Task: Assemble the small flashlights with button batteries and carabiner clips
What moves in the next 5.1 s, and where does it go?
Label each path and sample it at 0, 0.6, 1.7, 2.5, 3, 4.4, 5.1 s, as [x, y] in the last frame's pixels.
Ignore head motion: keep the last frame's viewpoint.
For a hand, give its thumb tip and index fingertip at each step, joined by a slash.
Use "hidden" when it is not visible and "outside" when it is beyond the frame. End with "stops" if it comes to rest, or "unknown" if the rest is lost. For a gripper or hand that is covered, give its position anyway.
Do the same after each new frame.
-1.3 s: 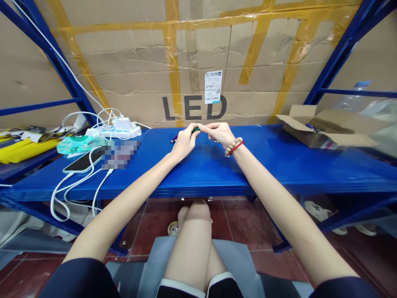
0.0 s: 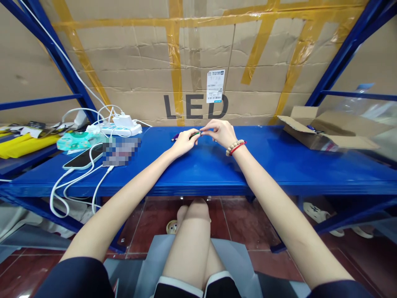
green flashlight body: [195, 134] [196, 139] [196, 140] [197, 139] [197, 140] [195, 153] [202, 143]
left hand: [199, 134]/[201, 139] [203, 138]/[202, 143] [203, 140]/[202, 144] [203, 140]/[201, 142] [202, 140]/[200, 141] [196, 154]/[199, 158] [199, 145]/[207, 143]
right hand: [200, 131]/[201, 132] [199, 138]/[202, 135] [200, 140]/[202, 138] [200, 138]/[203, 138] [200, 139]/[203, 140] [196, 153]/[199, 155] [201, 143]/[205, 148]

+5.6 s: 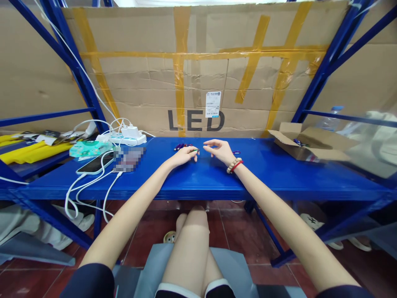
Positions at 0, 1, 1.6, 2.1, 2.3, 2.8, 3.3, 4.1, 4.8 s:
green flashlight body: [195, 151] [198, 157] [193, 145] [186, 143] [186, 144] [191, 159] [193, 160] [191, 163] [188, 152]
left hand: [199, 151]/[199, 155] [203, 159]/[201, 160] [197, 147]/[197, 146] [189, 142]/[191, 142] [191, 144]/[191, 144] [200, 156]/[202, 154] [201, 162]/[203, 158] [202, 158]/[200, 156] [199, 147]/[193, 150]
right hand: [202, 148]/[203, 145] [201, 157]/[204, 157] [220, 141]/[220, 140] [234, 148]/[232, 144] [230, 151]/[231, 150] [223, 150]/[221, 148] [221, 152]/[221, 151] [219, 153]/[220, 153] [206, 150]/[207, 151]

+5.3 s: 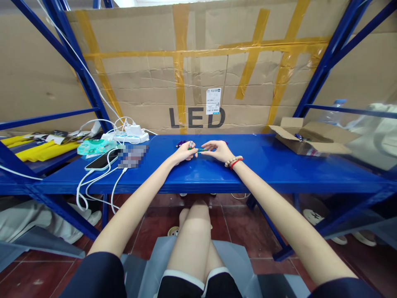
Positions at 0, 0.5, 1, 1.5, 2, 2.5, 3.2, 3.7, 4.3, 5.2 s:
green flashlight cap with carabiner clip: [200, 150] [198, 152] [198, 152] [198, 151] [200, 144] [199, 144] [199, 150] [202, 150] [198, 146] [196, 143]
left hand: [201, 149]/[194, 148] [196, 150]/[193, 147] [198, 150]/[192, 148] [202, 149]/[193, 148] [205, 152]/[202, 153] [205, 151]/[201, 153] [196, 153]/[197, 151] [189, 152]/[191, 150] [190, 150]/[188, 151] [183, 146]/[184, 146]
right hand: [201, 153]/[201, 148] [198, 155]/[197, 155] [198, 155]/[198, 156] [201, 151]/[201, 155] [202, 144]/[199, 143] [201, 145]/[199, 146] [203, 150]/[202, 152] [210, 148]/[208, 151] stops

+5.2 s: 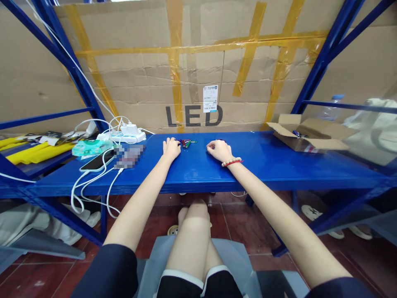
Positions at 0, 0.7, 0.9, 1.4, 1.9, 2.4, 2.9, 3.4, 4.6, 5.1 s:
purple flashlight body: hidden hidden hidden [179, 135] [188, 135] [195, 146] [195, 149] [196, 148] stops
left hand: [180, 145]/[181, 145] [181, 145]/[180, 142] [179, 145]/[180, 147] [175, 138]/[178, 133] [190, 138]/[190, 132] [199, 149]/[199, 146] [199, 151]/[199, 150] [202, 154]/[200, 149] [196, 151]/[200, 151] [201, 147]/[200, 147]
right hand: [209, 147]/[207, 147] [214, 146]/[213, 145] [215, 147]/[213, 146] [216, 147]/[214, 147] [215, 147]/[214, 148] [215, 147]/[214, 150] [211, 148]/[212, 151] [210, 148]/[211, 151] [208, 150]/[209, 150] [204, 141]/[201, 140]

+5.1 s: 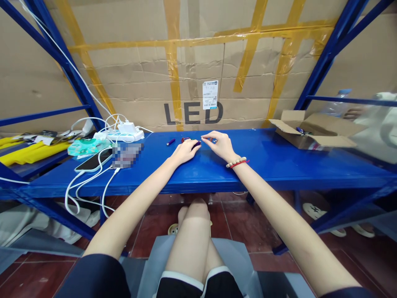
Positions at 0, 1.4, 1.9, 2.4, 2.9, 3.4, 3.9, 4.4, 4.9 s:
right hand: [204, 139]/[201, 139] [212, 145]/[212, 143] [212, 146]/[211, 146] [209, 147]/[210, 149] [204, 141]/[202, 141] [200, 142]/[201, 143] [207, 134]/[205, 139] [210, 146]/[210, 144] [209, 147]/[209, 148]

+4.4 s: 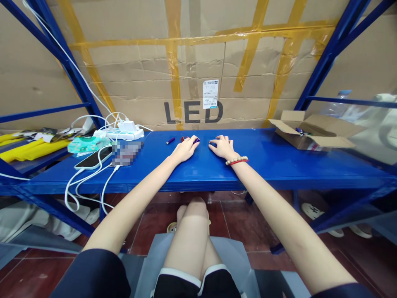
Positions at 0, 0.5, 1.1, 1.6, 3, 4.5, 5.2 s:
right hand: [209, 145]/[209, 143] [208, 146]/[208, 147] [207, 147]/[208, 147] [206, 147]/[207, 148] [203, 148]/[205, 149] [201, 143]/[199, 142] [214, 143]/[215, 142]

